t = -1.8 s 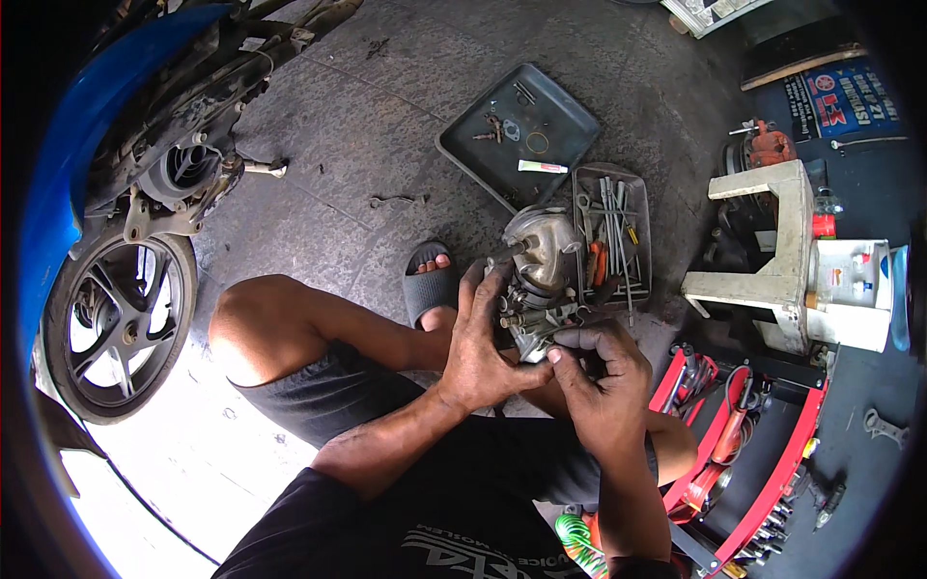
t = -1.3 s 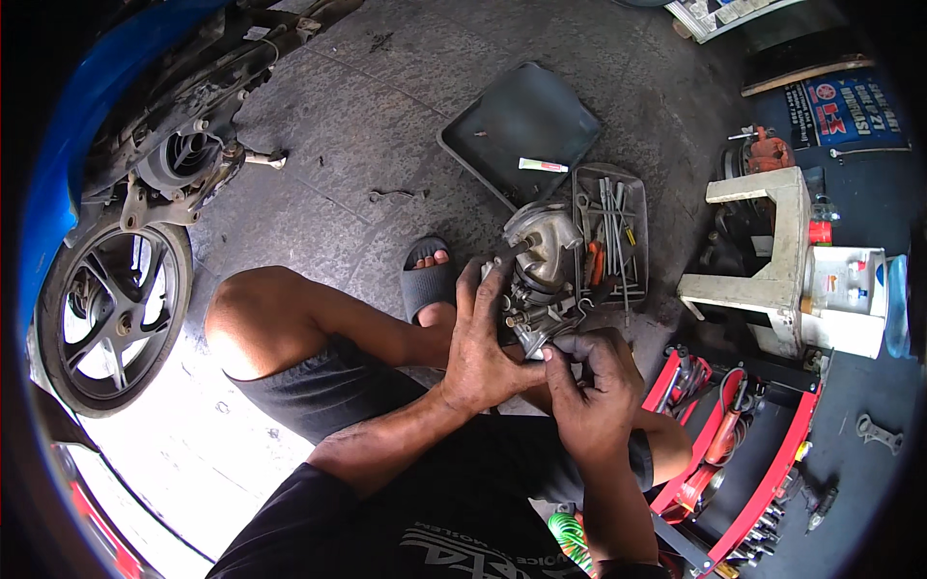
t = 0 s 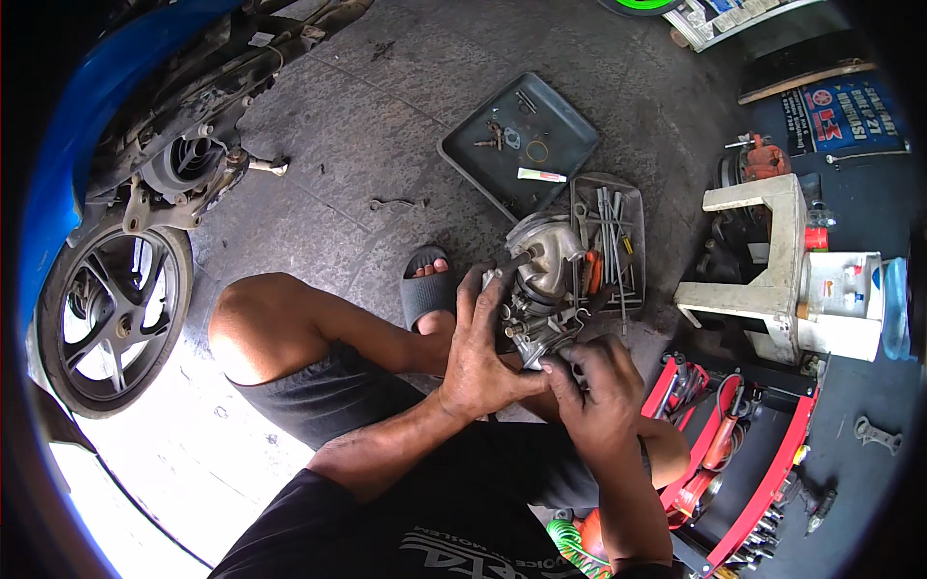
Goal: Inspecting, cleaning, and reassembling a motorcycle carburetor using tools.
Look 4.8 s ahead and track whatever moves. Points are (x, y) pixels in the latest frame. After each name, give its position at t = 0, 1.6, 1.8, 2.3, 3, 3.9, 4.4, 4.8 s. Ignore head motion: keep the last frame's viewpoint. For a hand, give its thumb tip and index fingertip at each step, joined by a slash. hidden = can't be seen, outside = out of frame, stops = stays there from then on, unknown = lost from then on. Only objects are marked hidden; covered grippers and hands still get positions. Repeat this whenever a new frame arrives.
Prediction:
metal carburetor with intake manifold: (542, 289) (513, 286) (517, 285) (516, 281) (513, 280) (492, 259) (491, 260) (483, 257)
screwdriver with red and black handle: hidden (621, 286) (621, 286) (621, 286) (621, 286) (601, 288) (623, 353) (607, 368)
left hand: (554, 371)/(506, 267) (531, 337)/(483, 271) (538, 339)/(487, 270) (540, 334)/(485, 269) (538, 333)/(483, 269) (511, 287)/(469, 251) stops
right hand: (556, 361)/(572, 353) (542, 367)/(556, 353) (544, 367)/(559, 353) (545, 362)/(559, 351) (542, 359)/(556, 351) (585, 302)/(612, 290) (648, 388)/(655, 349) (638, 412)/(640, 371)

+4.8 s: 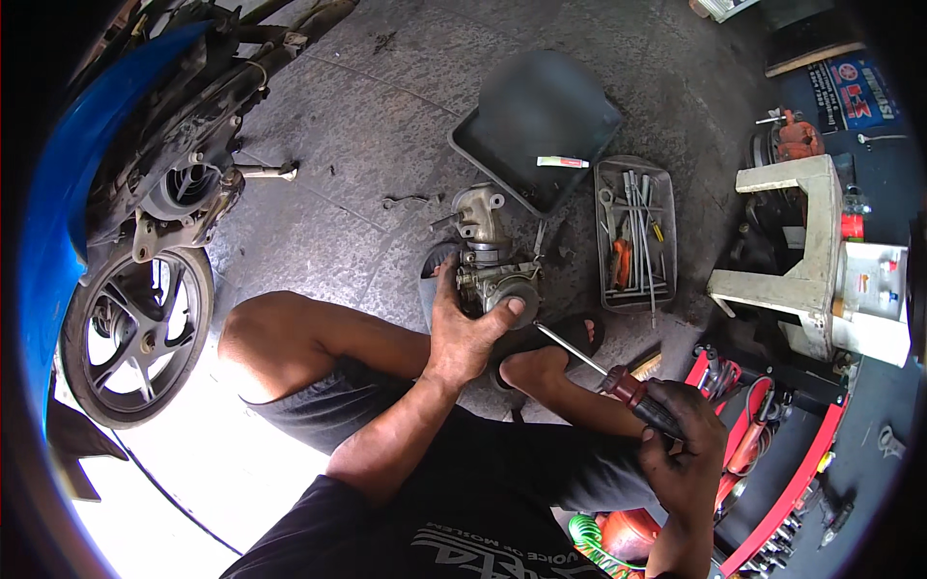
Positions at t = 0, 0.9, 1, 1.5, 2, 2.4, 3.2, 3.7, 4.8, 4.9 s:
metal carburetor with intake manifold: (490, 261) (500, 270) (491, 270) (558, 363) (548, 374) (507, 351) (491, 304) (497, 298) (506, 294) (505, 295)
screwdriver with red and black handle: (620, 384) (656, 401) (679, 435) hidden (716, 525) (648, 466) (620, 400) (627, 416) (638, 420) (635, 420)
left hand: (521, 300)/(472, 252) (520, 305)/(479, 265) (506, 300)/(488, 265) (580, 419)/(565, 328) (572, 432)/(524, 355) (523, 390)/(493, 342) (517, 342)/(489, 294) (534, 362)/(491, 289) stops
right hand: (651, 431)/(656, 387) (663, 424)/(700, 377) (671, 443)/(707, 409) unknown

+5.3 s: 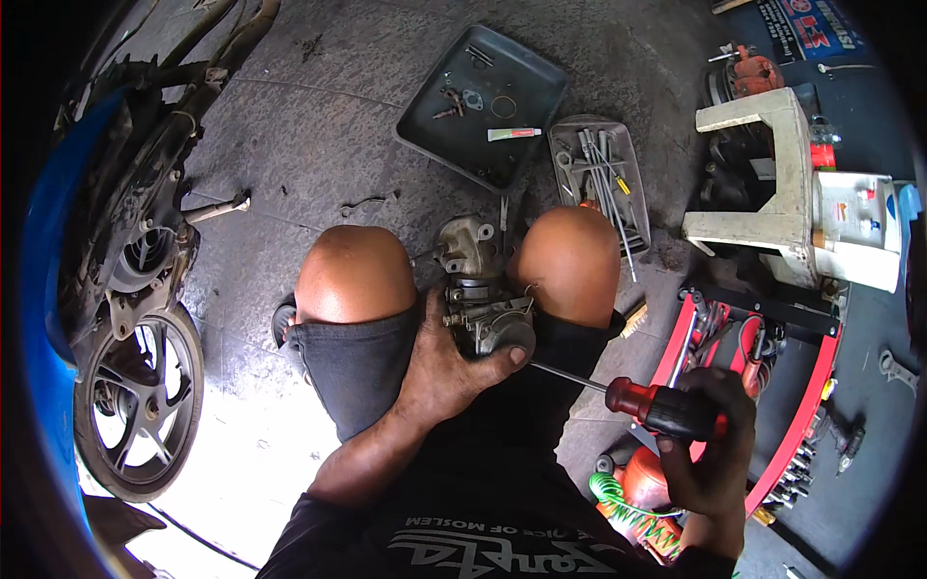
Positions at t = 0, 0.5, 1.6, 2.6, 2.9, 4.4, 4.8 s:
metal carburetor with intake manifold: (482, 289) (482, 291) (486, 297) (488, 284) (490, 286) (501, 303) (499, 303)
screwdriver with red and black handle: (626, 395) (627, 399) (621, 411) (621, 401) (616, 400) (650, 415) (647, 415)
left hand: (519, 352)/(458, 279) (520, 350)/(470, 281) (523, 351)/(470, 280) (530, 350)/(462, 277) (532, 351)/(461, 278) (548, 397)/(455, 285) (546, 394)/(459, 285)
right hand: (645, 447)/(708, 369) (628, 469)/(698, 369) (647, 457)/(659, 406) (638, 449)/(667, 404) (639, 448)/(661, 405) (697, 463)/(738, 384) (695, 461)/(728, 388)

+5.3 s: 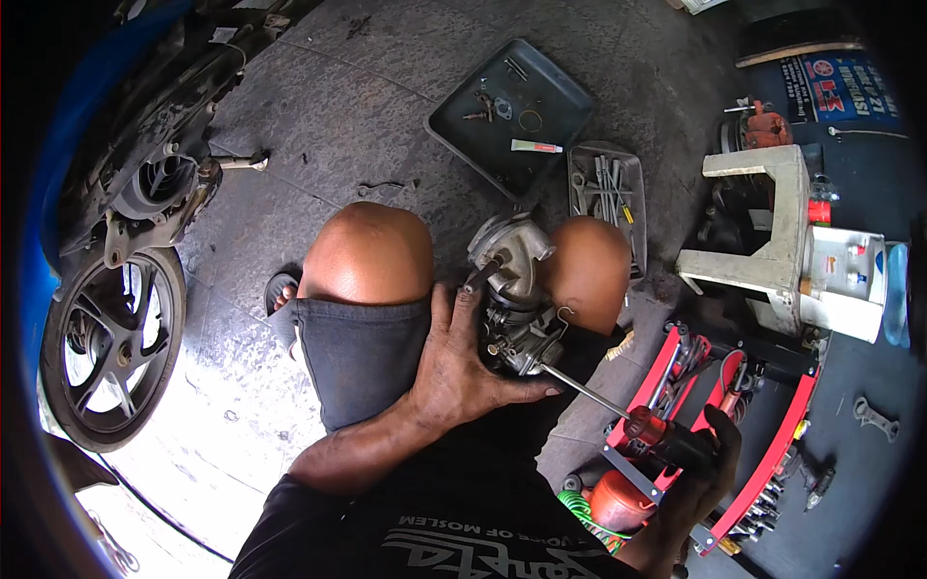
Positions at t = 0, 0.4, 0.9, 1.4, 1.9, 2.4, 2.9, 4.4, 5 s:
metal carburetor with intake manifold: (516, 295) (516, 295) (523, 297) (523, 298) (527, 303) (521, 312) (528, 310) (518, 366) (495, 364)
screwdriver with red and black handle: (642, 424) (637, 430) (639, 426) (627, 433) (629, 434) (598, 457) (586, 469) (615, 372) (520, 443)
left hand: (543, 390)/(479, 274) (540, 391)/(482, 276) (541, 388)/(487, 274) (542, 381)/(493, 277) (542, 393)/(498, 273) (526, 312)/(494, 279) (526, 313)/(489, 244) (513, 404)/(453, 319) (515, 314)/(494, 299)
right hand: (684, 464)/(713, 407) (677, 468)/(715, 417) (665, 469)/(699, 422) (650, 468)/(677, 424) (661, 460)/(663, 435) (606, 504)/(633, 463) (592, 496)/(597, 457) (592, 390)/(581, 363) (513, 435)/(550, 422)

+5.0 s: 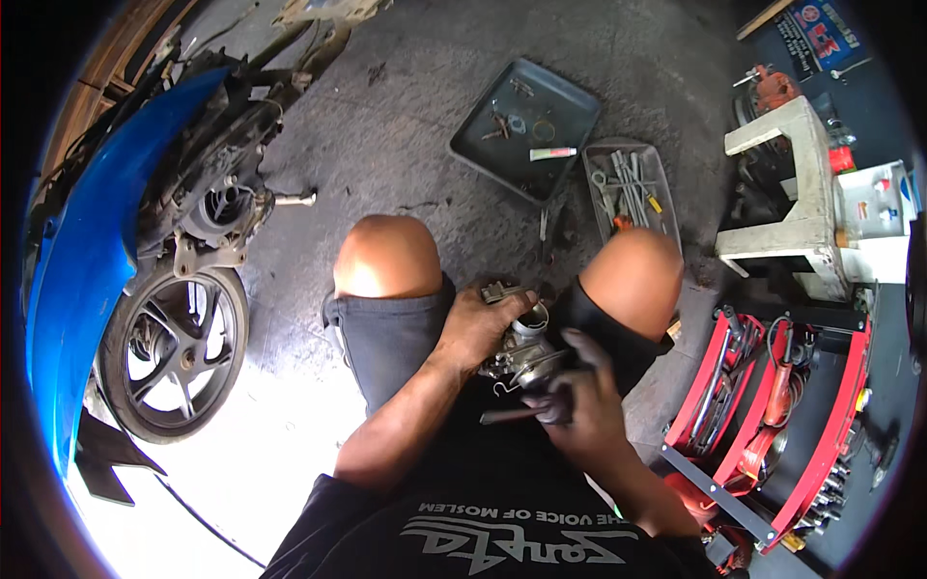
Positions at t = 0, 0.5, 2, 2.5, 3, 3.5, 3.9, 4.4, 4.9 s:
metal carburetor with intake manifold: (519, 345) (514, 323) (514, 333) (508, 335) (509, 302) (530, 359) (591, 422) (629, 441) (378, 188)
screwdriver with red and black handle: (539, 411) (589, 431) (585, 445) hidden hidden hidden hidden hidden hidden
left hand: (529, 292)/(515, 286) (527, 285)/(497, 274) (533, 303)/(509, 286) (483, 272)/(490, 278) (435, 234)/(481, 228) (445, 309)/(489, 294) (520, 408)/(549, 359) (607, 505)/(632, 383) (286, 232)/(348, 158)
right hand: (533, 406)/(565, 387) (587, 472)/(599, 414) (592, 464)/(597, 425) (644, 264)/(648, 258) (678, 268)/(681, 236) (527, 437)/(586, 335) (622, 484)/(642, 365) (661, 507)/(657, 387) (760, 236)/(726, 216)

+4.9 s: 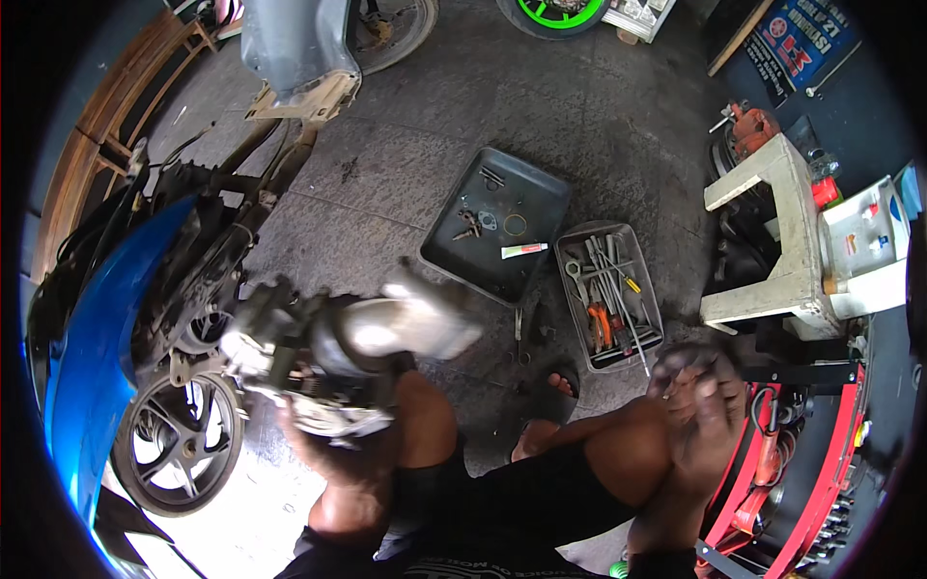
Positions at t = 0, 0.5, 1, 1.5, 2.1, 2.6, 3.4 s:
metal carburetor with intake manifold: (336, 355) (255, 336) (262, 344) (254, 367) (254, 337) (274, 344) (332, 313)
left hand: (262, 399)/(306, 325) (225, 390)/(248, 330) (233, 410)/(258, 337) (232, 415)/(259, 337) (268, 396)/(301, 321) (248, 392)/(277, 332) (276, 328)/(318, 310)
right hand: (716, 381)/(684, 354) (664, 382)/(664, 358) (666, 388)/(666, 364) (637, 379)/(641, 359) (393, 521)/(392, 498) (442, 518)/(426, 498) (530, 211)/(532, 207)

